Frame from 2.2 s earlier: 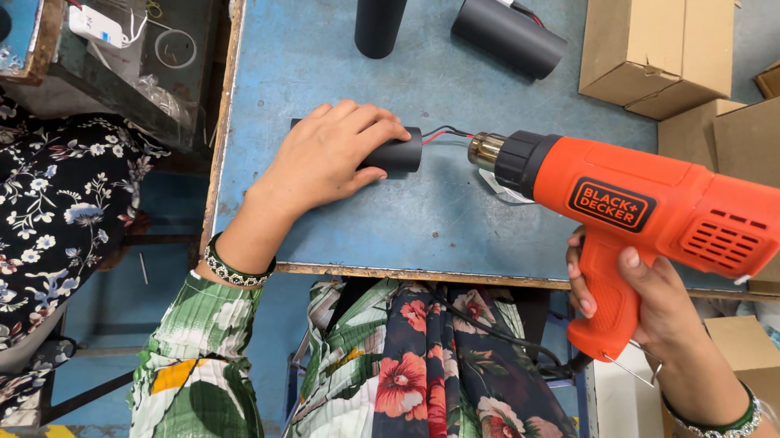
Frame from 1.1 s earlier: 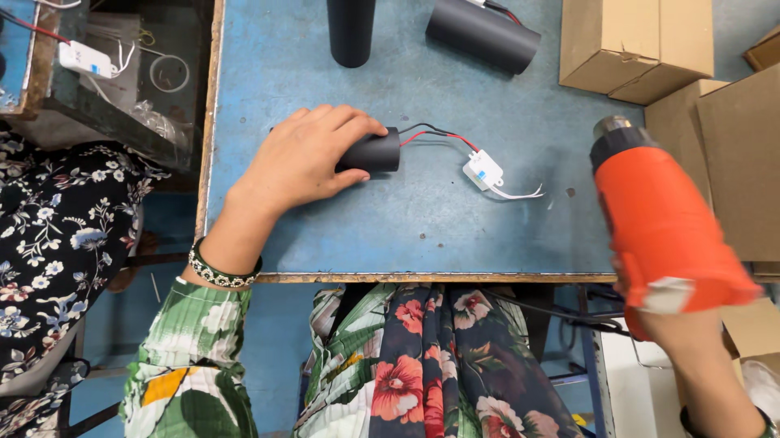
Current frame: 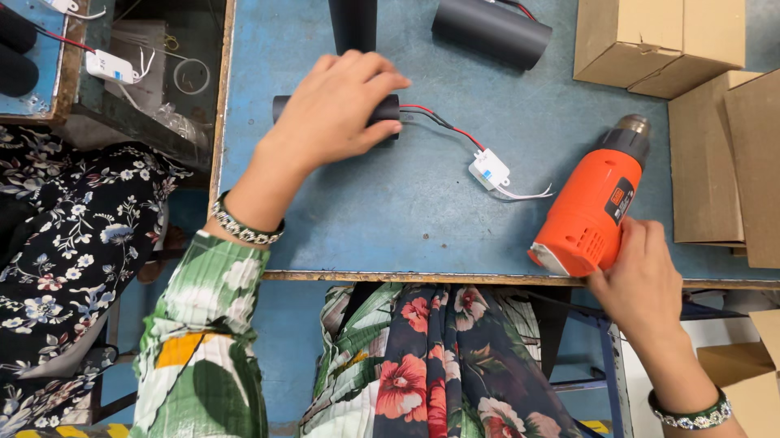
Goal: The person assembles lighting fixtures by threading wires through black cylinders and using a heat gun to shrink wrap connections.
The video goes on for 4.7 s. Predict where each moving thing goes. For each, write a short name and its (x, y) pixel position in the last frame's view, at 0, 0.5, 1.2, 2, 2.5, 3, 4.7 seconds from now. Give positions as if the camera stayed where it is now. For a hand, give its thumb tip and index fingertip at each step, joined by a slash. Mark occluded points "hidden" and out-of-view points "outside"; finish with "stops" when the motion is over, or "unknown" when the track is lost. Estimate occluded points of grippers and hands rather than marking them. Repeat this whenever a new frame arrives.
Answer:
black cylinder with wired white driver: (335, 118) (335, 118) (335, 118) (341, 117) (356, 123) (322, 125) outside
left hand: (394, 129)/(403, 87) (440, 109)/(452, 104) (386, 91)/(389, 71) (382, 151)/(390, 84) (382, 155)/(379, 95) (343, 162)/(333, 86) unknown
right hand: (585, 262)/(623, 218) (574, 253)/(615, 218) stops

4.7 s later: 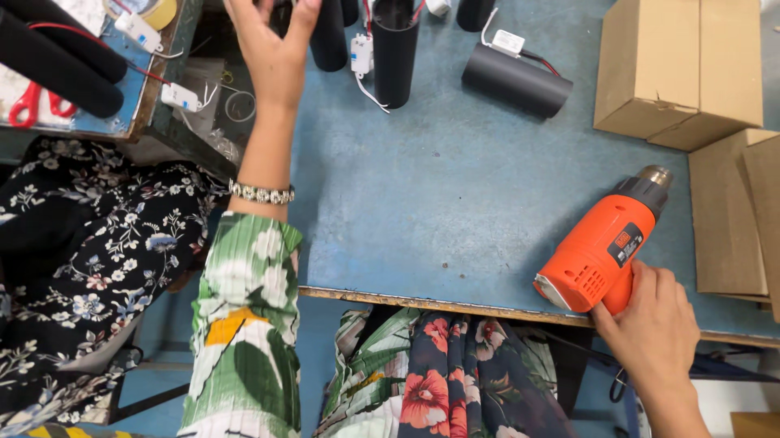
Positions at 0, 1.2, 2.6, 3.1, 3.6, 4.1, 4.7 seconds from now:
black cylinder with wired white driver: (394, 55) (362, 208) (372, 234) (385, 218) (383, 178) (370, 201) (370, 201)
right hand: (592, 296)/(635, 262) (631, 309)/(704, 270) (632, 343)/(656, 302) (585, 243)/(588, 199) (543, 210)/(540, 185) (549, 205)/(542, 180) (548, 205)/(545, 183)

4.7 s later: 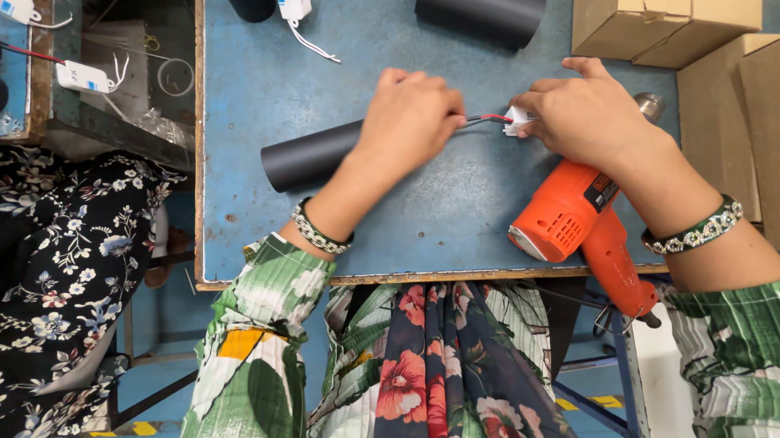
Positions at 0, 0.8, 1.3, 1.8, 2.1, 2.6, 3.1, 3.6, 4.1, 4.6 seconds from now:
left hand: (462, 122)/(453, 119) (468, 111)/(456, 106) (461, 129)/(450, 138) (461, 136)/(445, 134) (458, 91)/(453, 88) (507, 99)/(494, 115) (466, 114)/(458, 119) (444, 119)/(442, 123) (436, 116)/(424, 115) (453, 143)/(447, 135)
right hand: (524, 133)/(518, 109) (524, 129)/(518, 102) (523, 125)/(518, 99) (530, 125)/(527, 96) (528, 124)/(531, 95) (536, 99)/(548, 74) (533, 124)/(533, 79) (525, 134)/(522, 95) (606, 136)/(629, 76) (589, 272)/(640, 218)

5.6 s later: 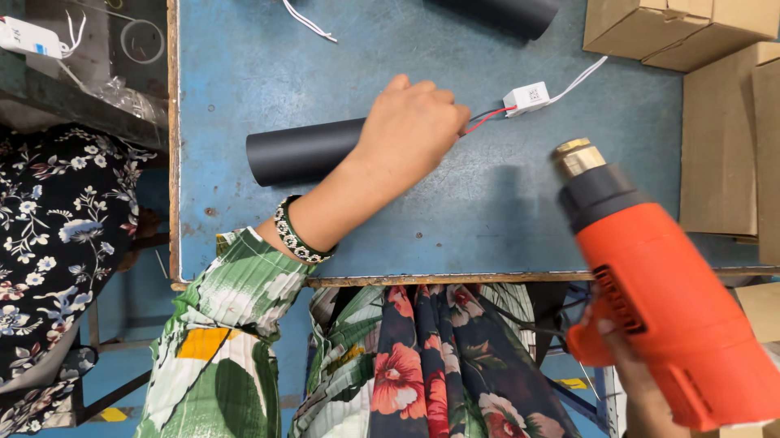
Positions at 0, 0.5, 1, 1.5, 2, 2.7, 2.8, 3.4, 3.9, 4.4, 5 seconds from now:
orange heat gun: (664, 292) (610, 281) (604, 276) (613, 265) (674, 157) (654, 103) (638, 104) (640, 106) (638, 122) (643, 126) (669, 128)
black cylinder with wired white driver: (317, 151) (322, 149) (324, 153) (319, 154) (306, 156) (296, 162) (299, 169) (302, 171) (304, 170) (297, 171) (305, 166)
left hand: (452, 131)/(451, 131) (392, 151)/(392, 102) (395, 154)/(397, 106) (393, 157)/(391, 112) stops
right hand: (600, 303)/(614, 274) (572, 308)/(578, 288) (569, 307)/(581, 284) (578, 301)/(588, 276) (695, 232)/(672, 216) (701, 185)/(688, 179) (688, 185)/(683, 177) (705, 189)/(690, 182) (689, 196)/(679, 190) (692, 199)/(673, 191) (708, 203)/(690, 192)

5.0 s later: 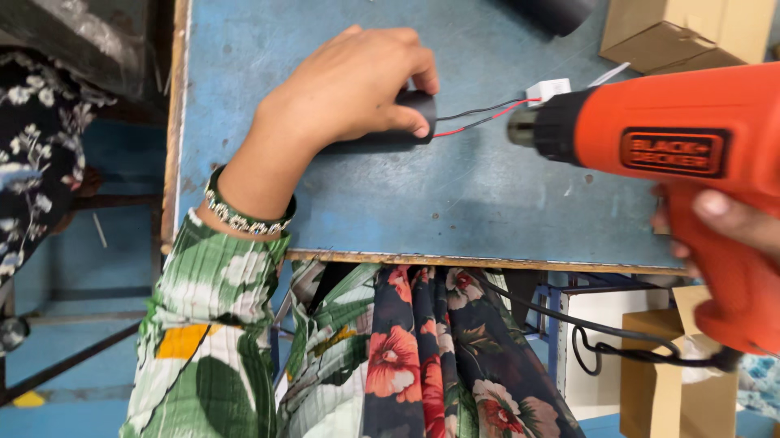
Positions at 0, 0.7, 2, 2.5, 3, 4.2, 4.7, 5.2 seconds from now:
orange heat gun: (670, 129) (685, 141) (615, 244) (611, 240) (618, 228) (712, 205) (595, 172) (578, 167)
black cylinder with wired white driver: (368, 123) (362, 131) (345, 58) (344, 54) (345, 55) (339, 55) (331, 60) (320, 51)
left hand: (420, 133)/(420, 91) (401, 164)/(418, 104) (380, 37)/(378, 22) (382, 33)/(380, 19) (383, 34)/(381, 19) (368, 32)/(369, 23) (367, 41)/(367, 28) (367, 110)/(375, 10)
right hand: (690, 199)/(665, 191) (702, 210)/(657, 192) (596, 301)/(579, 247) (587, 292)/(569, 245) (597, 283)/(572, 237) (659, 249)/(676, 207) (578, 210)/(620, 181) (537, 239)/(615, 184)

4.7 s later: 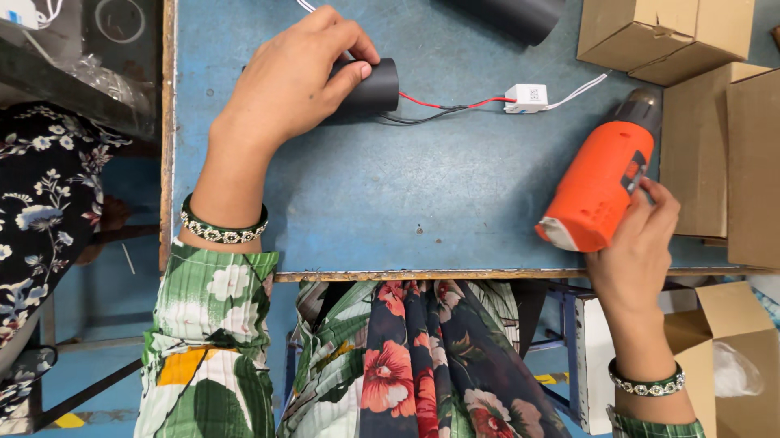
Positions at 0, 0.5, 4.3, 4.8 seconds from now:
orange heat gun: (603, 180) (576, 145) stops
left hand: (364, 70)/(364, 58) (367, 132)/(370, 41) unknown
right hand: (589, 219)/(630, 188) (547, 249)/(624, 191) unknown

